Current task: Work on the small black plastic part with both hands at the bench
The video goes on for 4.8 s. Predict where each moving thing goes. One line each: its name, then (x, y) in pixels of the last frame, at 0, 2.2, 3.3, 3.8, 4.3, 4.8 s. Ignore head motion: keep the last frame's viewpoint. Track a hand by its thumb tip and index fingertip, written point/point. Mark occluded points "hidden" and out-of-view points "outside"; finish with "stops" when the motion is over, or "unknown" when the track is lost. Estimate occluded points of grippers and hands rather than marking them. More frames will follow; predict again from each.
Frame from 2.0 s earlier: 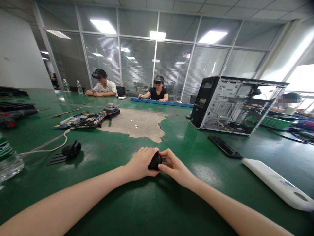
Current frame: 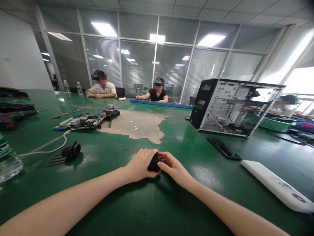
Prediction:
left hand: (158, 173)/(159, 155) (159, 168)/(164, 159) (160, 167)/(163, 157) (160, 167)/(163, 156) (159, 168)/(160, 157) (158, 170)/(159, 158)
right hand: (158, 163)/(158, 157) (226, 135)/(227, 135) (218, 150)/(226, 139) (219, 150)/(223, 138) (221, 146)/(226, 140) (231, 155)/(229, 144)

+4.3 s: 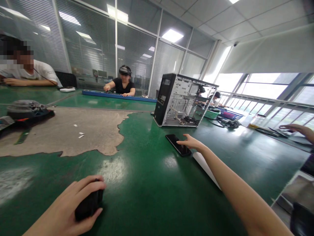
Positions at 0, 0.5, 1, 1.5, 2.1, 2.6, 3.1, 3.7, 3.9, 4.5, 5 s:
small black plastic part: (90, 204) (89, 204) (89, 203) (89, 203) (90, 202) (90, 202) (84, 209) (80, 216) (75, 216) (81, 211) (82, 210)
right hand: (178, 143)/(182, 135) (185, 151)/(184, 139) (184, 139)/(183, 134) (187, 147)/(180, 141) (188, 148)/(181, 143) (193, 144)/(187, 138) (131, 177)/(126, 171) (93, 205)/(90, 189) (82, 209)/(87, 190) (85, 214)/(91, 199) (84, 220)/(89, 200)

